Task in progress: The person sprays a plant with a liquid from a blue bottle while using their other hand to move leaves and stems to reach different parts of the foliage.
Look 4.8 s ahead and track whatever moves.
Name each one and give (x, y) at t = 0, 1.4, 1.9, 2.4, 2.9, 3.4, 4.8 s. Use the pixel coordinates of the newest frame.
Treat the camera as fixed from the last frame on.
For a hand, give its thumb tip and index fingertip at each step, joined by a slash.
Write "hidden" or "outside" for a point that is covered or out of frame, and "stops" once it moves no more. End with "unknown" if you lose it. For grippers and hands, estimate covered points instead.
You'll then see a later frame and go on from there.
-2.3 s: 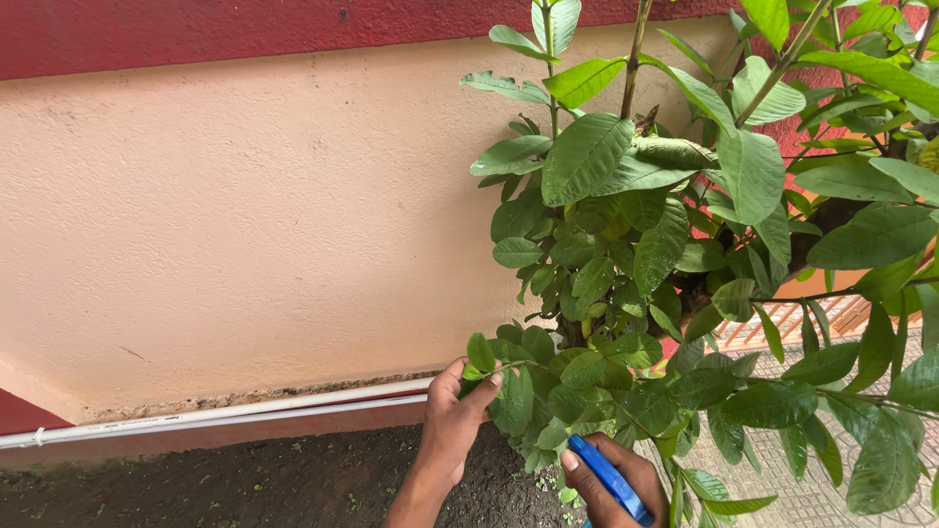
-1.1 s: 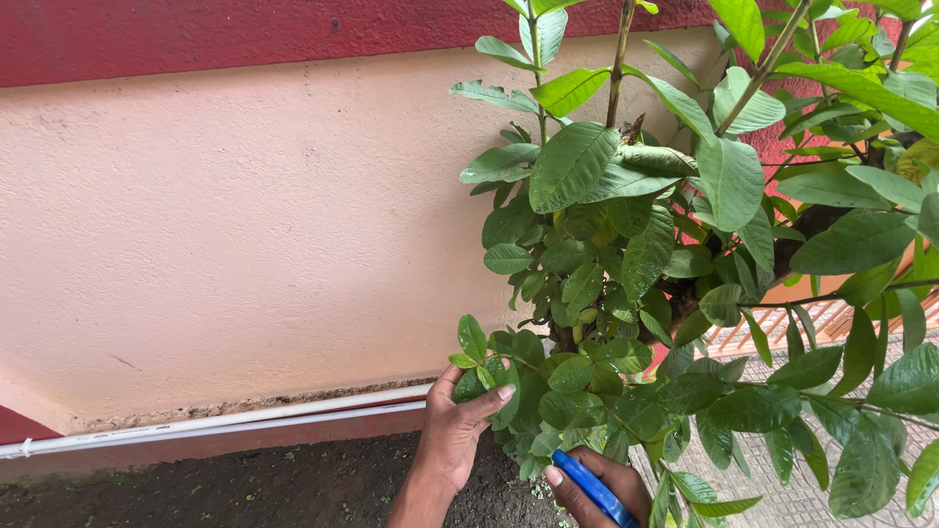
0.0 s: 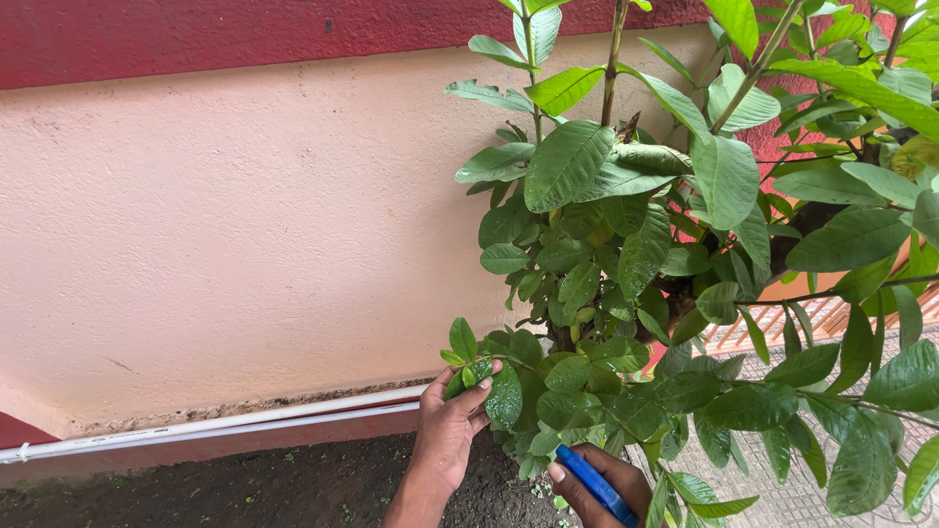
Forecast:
blue spray bottle: (596, 488) (610, 475) (610, 477) (617, 481) (618, 483) (598, 482) (587, 488)
left hand: (489, 384)/(482, 360) (474, 381)/(474, 362) (429, 370)/(467, 357) (459, 357)/(518, 377) (538, 432)/(532, 434) (535, 442)/(519, 409) (523, 434)/(496, 388)
right hand: (551, 465)/(554, 469) (566, 452)/(567, 451) (567, 455)/(569, 457) (575, 459)/(575, 461) (572, 460)/(575, 462) (553, 464)/(560, 469) (548, 467)/(563, 459)

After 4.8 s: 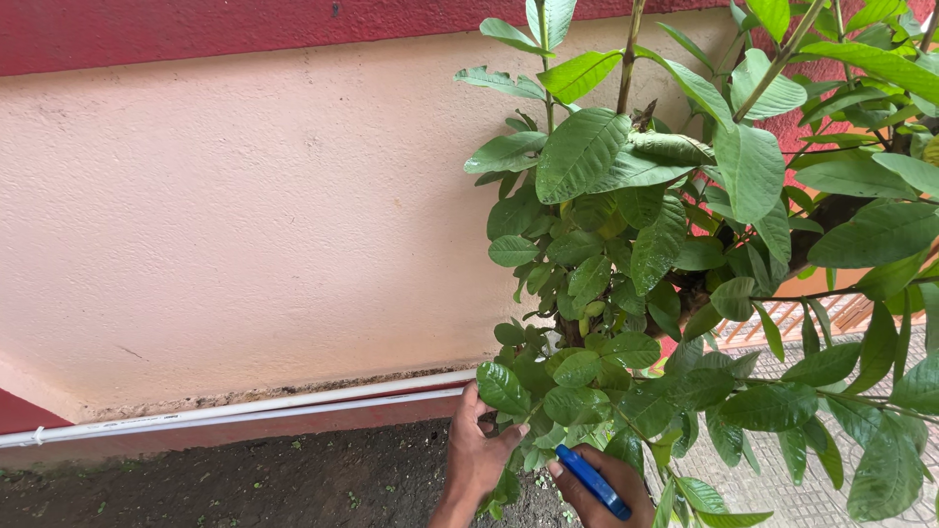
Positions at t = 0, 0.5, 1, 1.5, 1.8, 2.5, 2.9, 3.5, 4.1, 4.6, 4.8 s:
blue spray bottle: (593, 484) (593, 484) (596, 481) (588, 487) (591, 484) (588, 480) (572, 466) (566, 471) (569, 481) (573, 496) (576, 505)
left hand: (528, 429)/(500, 383) (527, 429)/(506, 382) (523, 437)/(527, 423) (508, 427)/(467, 360) (486, 416)/(507, 365) (535, 418)/(516, 400) (534, 420)/(526, 390) (524, 421)/(518, 397) (516, 403)/(518, 404) stops
right hand: (553, 463)/(568, 455) (549, 460)/(558, 469) (552, 462)/(560, 458) (547, 473)/(565, 455) (550, 468)/(561, 461) (551, 469)/(558, 456) (539, 445)/(545, 452) (537, 446)/(542, 458) (541, 454)/(546, 466) (547, 469)/(551, 480) (547, 483)/(562, 479)

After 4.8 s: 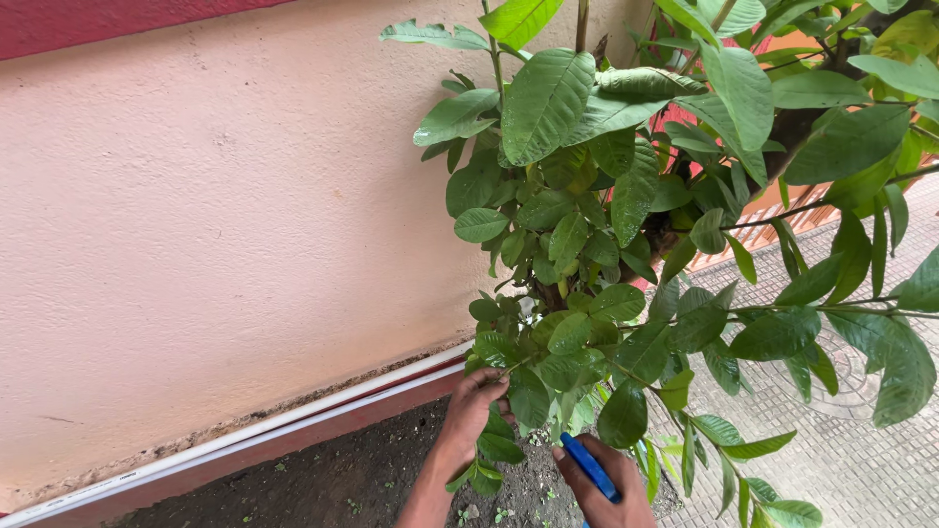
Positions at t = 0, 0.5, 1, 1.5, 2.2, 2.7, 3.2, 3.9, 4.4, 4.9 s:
blue spray bottle: (590, 471) (586, 477) (584, 488) (591, 476) (596, 457) (641, 416) (658, 418) (656, 406) (667, 401) (675, 390)
left hand: (505, 384)/(510, 382) (506, 386)/(507, 374) (503, 402)/(505, 379) (500, 412)/(497, 387) (464, 380)/(455, 362) (573, 372)/(561, 335) (574, 354)/(558, 321) (596, 352)/(564, 303) (588, 341)/(561, 309) (596, 328)/(582, 298)
right hand: (559, 457)/(571, 448) (548, 472)/(558, 456) (549, 472)/(558, 475) (550, 454)/(562, 457) (553, 448)/(554, 440) (609, 378)/(599, 378) (620, 391)/(618, 407) (612, 393)/(622, 414) (623, 386)/(627, 405) (635, 371)/(635, 392)

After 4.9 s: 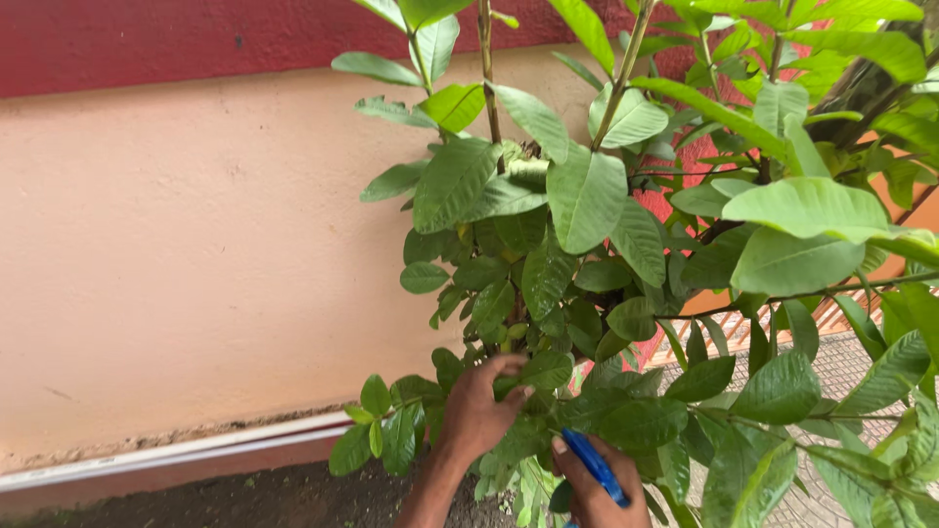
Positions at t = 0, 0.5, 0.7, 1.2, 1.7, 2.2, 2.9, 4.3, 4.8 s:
blue spray bottle: (594, 471) (592, 467) (587, 468) (590, 466) (568, 461) (551, 461) (556, 467) (567, 462) (570, 466)
left hand: (528, 392)/(523, 360) (515, 389)/(511, 376) (509, 388)/(508, 379) (493, 385)/(497, 386) (469, 393)/(494, 353) (530, 393)/(531, 384) (499, 374)/(503, 383) (508, 401)/(504, 377) (515, 425)/(518, 391)
right hand: (556, 443)/(557, 466) (558, 435)/(560, 463) (552, 435)/(555, 457) (546, 455)/(552, 453) (528, 435)/(531, 448) (514, 434)/(515, 437) (529, 435)/(545, 449) (537, 427)/(543, 449) (538, 430)/(549, 446)

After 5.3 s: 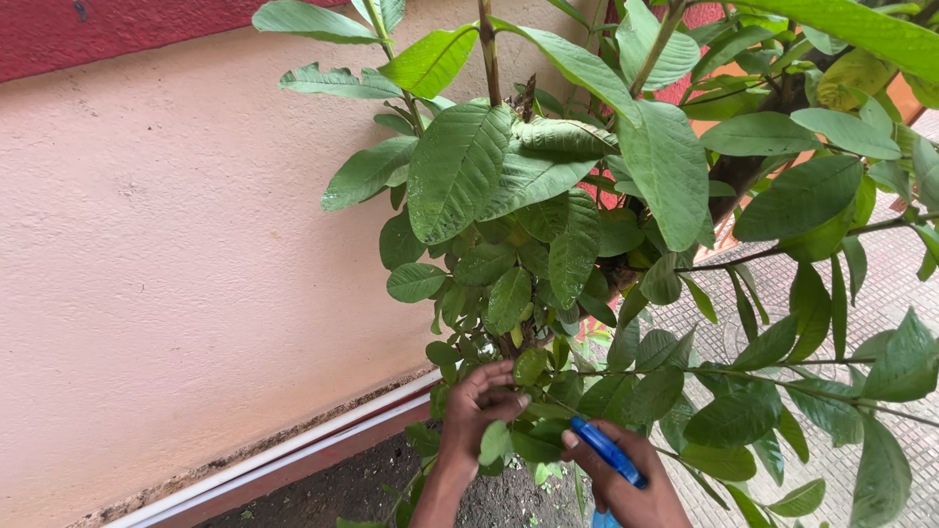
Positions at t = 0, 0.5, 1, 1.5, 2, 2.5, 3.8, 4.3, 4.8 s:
blue spray bottle: (607, 461) (609, 467) (607, 457) (618, 432) (567, 387) (577, 395) (590, 374) (596, 383) (636, 362)
left hand: (526, 404)/(516, 368) (518, 394)/(511, 365) (491, 362)/(500, 352) (491, 351)/(483, 328) (507, 301)/(468, 266) (502, 298)/(479, 266) (516, 306)/(496, 276) (489, 306)/(471, 296) (591, 275)/(552, 232)
right hand: (567, 435)/(580, 447) (570, 444)/(582, 438) (566, 439)/(556, 440) (581, 417)/(571, 423) (519, 364)/(519, 357) (542, 359)/(535, 377) (548, 345)/(548, 369) (565, 368)/(557, 380) (612, 330)/(591, 341)

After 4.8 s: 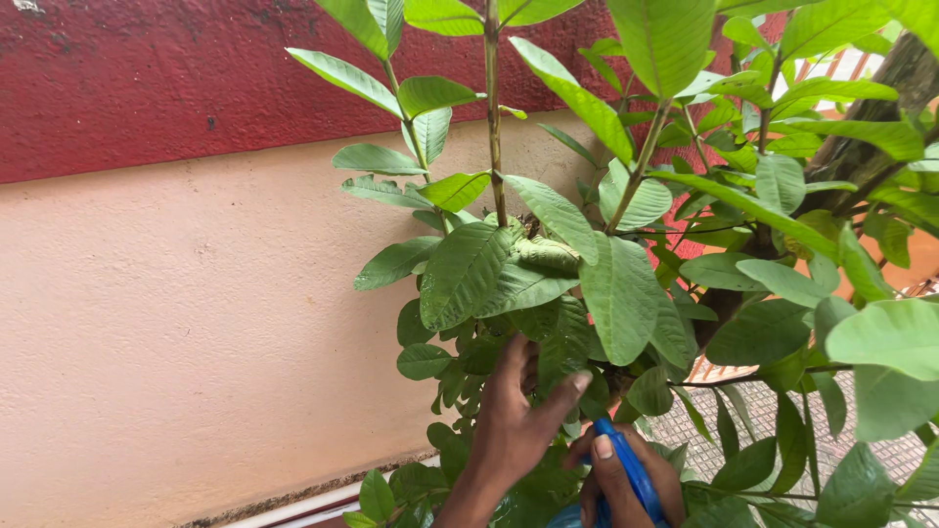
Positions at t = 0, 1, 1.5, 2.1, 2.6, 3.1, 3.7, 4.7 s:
left hand: (580, 382)/(550, 335) (539, 366)/(539, 341) (546, 375)/(542, 341) (540, 384)/(523, 346) (493, 316)/(505, 313) (525, 328)/(510, 297) (511, 338)/(504, 317) (476, 324)/(470, 298)
right hand: (601, 438)/(582, 445) (594, 439)/(584, 438) (590, 454)/(578, 461) (587, 449)/(574, 454) (590, 441)/(574, 443) (590, 423)/(573, 424) (587, 422)/(572, 431) (573, 434)/(561, 435)

